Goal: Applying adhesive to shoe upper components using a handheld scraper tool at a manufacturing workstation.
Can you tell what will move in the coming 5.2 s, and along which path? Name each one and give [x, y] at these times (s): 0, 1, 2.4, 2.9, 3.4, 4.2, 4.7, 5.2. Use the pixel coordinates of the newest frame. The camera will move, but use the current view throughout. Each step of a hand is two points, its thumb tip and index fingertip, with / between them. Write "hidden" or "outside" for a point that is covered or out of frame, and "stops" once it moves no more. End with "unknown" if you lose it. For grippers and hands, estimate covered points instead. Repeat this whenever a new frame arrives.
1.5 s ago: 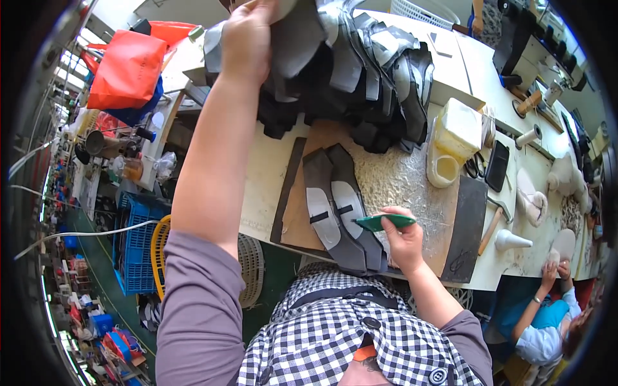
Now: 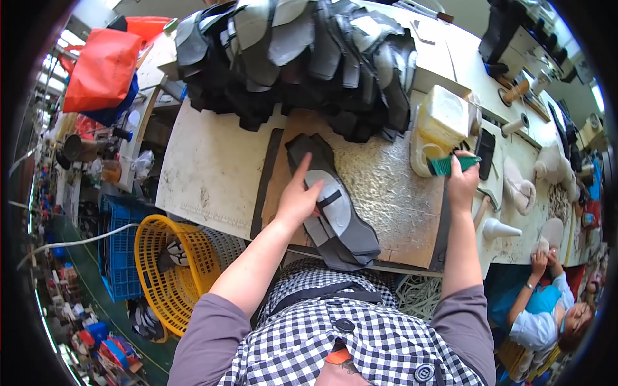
green scraper: [452, 165] [362, 177] [377, 216] [384, 206] [348, 182] [360, 210] [449, 169] [391, 178]
gray shoe upper piece: [333, 203] [338, 204] [324, 202] [326, 199] [332, 200] [188, 189] [210, 30] [196, 41]
left hand: [324, 187]/[307, 156] [323, 192]/[311, 165] [323, 204]/[304, 190] [322, 204]/[305, 195] [331, 215]/[329, 212] [186, 201]/[194, 183] [236, 20]/[231, 20] [320, 195]/[313, 175]
right hand: [450, 159]/[453, 156] [361, 177]/[360, 170] [380, 212]/[376, 207] [381, 206]/[383, 198] [349, 176]/[350, 166] [360, 210]/[360, 202] [447, 168]/[453, 161] [396, 170]/[399, 164]

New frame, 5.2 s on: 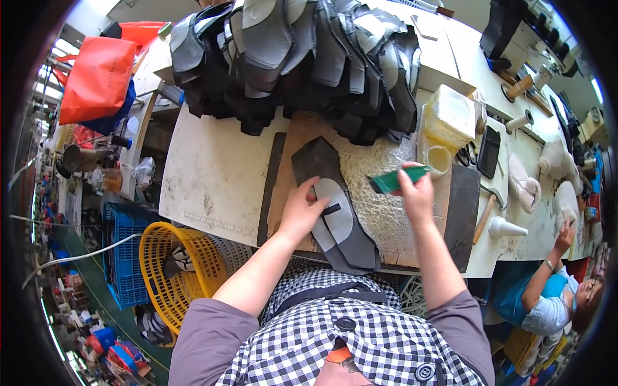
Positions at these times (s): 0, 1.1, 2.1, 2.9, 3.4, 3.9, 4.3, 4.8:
green scraper: [397, 179] [374, 209] [381, 233] [362, 203] [366, 184] [370, 200] [395, 209] [340, 223]
gray shoe upper piece: [335, 207] [336, 206] [337, 208] [333, 208] [333, 207] [330, 207] [332, 208] [293, 207]
left hand: [325, 199]/[317, 179] [335, 196]/[321, 196] [334, 213]/[336, 212] [332, 218]/[336, 211] [326, 215]/[330, 207] [324, 216]/[326, 209] [330, 222]/[338, 223] [272, 196]/[283, 190]
right hand: [402, 171]/[405, 165] [376, 214]/[375, 209] [383, 227]/[383, 223] [362, 201]/[359, 195] [369, 184]/[370, 177] [368, 201]/[372, 194] [395, 208]/[398, 201] [346, 223]/[342, 216]

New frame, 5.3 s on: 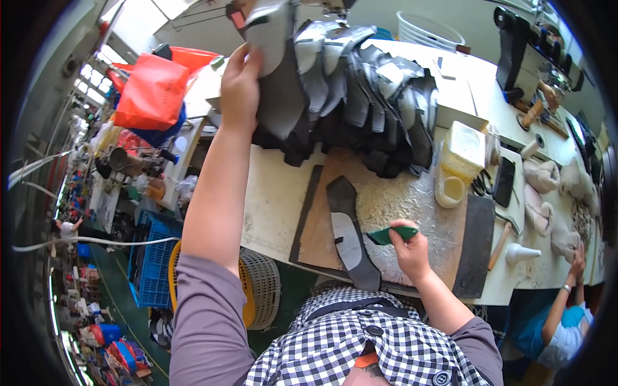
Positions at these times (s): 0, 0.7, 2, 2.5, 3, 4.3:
green scraper: [390, 234] [444, 211] [447, 200] [467, 184] [374, 244] [360, 189]
gray shoe upper piece: [275, 58] [328, 93] stops
left hand: [253, 53]/[253, 48] [334, 233]/[326, 225] [343, 233]/[346, 236] [342, 236]/[339, 237] [344, 237]/[338, 239] [346, 249]/[348, 246]
right hand: [393, 233]/[394, 225] [443, 201]/[446, 196] [444, 205]/[439, 196] [468, 180]/[469, 176] [379, 237]/[375, 232] [363, 192]/[362, 186]

